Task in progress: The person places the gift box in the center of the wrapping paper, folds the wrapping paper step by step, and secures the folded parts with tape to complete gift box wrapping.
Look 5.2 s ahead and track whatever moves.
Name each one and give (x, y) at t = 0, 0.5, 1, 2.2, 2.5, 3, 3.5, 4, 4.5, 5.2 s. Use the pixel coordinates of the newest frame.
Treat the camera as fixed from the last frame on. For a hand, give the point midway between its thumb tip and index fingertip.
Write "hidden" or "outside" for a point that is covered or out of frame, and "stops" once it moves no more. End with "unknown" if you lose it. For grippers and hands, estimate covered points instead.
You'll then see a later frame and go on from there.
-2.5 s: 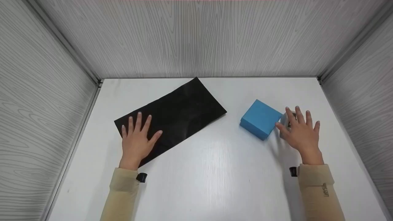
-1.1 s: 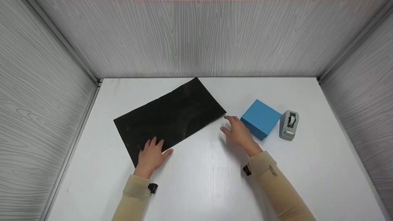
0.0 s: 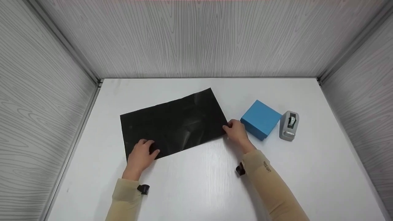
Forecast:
black wrapping paper: (174, 125) (176, 128) (176, 128) (187, 138) stops
left hand: (153, 144) (128, 145) (131, 147) (131, 140) (152, 143) (159, 148) (161, 148) (163, 141) (180, 127) (215, 124)
right hand: (223, 124) (225, 130) (225, 132) (236, 155) (223, 146) (219, 148) (221, 148) (234, 141) (262, 130) (271, 122)

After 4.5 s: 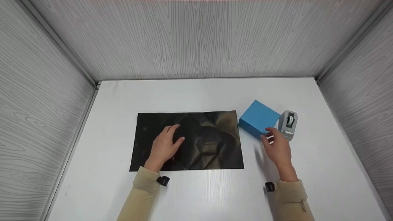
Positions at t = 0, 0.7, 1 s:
left hand: (179, 129) (214, 125) (223, 122)
right hand: (260, 129) (269, 121) (270, 120)

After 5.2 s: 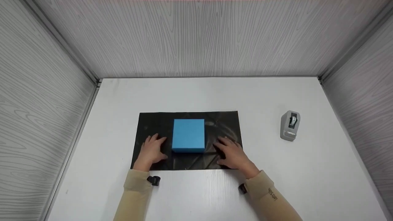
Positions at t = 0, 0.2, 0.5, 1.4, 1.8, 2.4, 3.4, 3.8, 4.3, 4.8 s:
black wrapping paper: (189, 139) (192, 137) (199, 135) (207, 131) stops
blue gift box: (189, 136) (192, 134) (200, 131) (209, 128) stops
left hand: (163, 143) (168, 142) (175, 140) (182, 134) (187, 125) (190, 126) (190, 127) (191, 127) (187, 127) (174, 140)
right hand: (213, 148) (217, 147) (224, 144) (235, 137) (225, 126) (221, 126) (221, 126) (221, 126) (224, 127) (248, 130)

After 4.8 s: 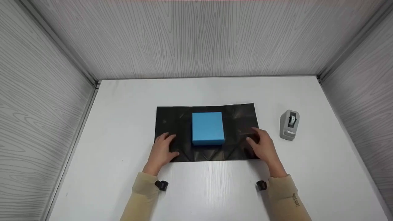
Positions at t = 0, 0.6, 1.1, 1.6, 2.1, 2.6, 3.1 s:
left hand: (174, 140) (172, 143) (172, 143) (172, 142) (172, 139) (185, 134) (196, 144)
right hand: (248, 130) (262, 135) (260, 140) (249, 136) (232, 134) (229, 131) (243, 131)

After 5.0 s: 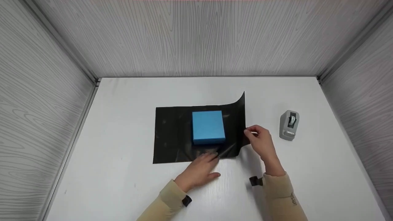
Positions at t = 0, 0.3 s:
left hand: (216, 161) (220, 168)

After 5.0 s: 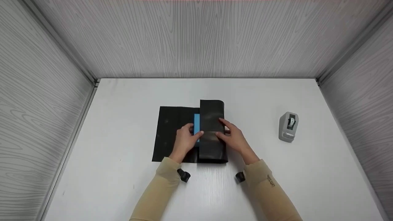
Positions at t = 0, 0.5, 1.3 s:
left hand: (195, 124) (196, 125) (173, 127)

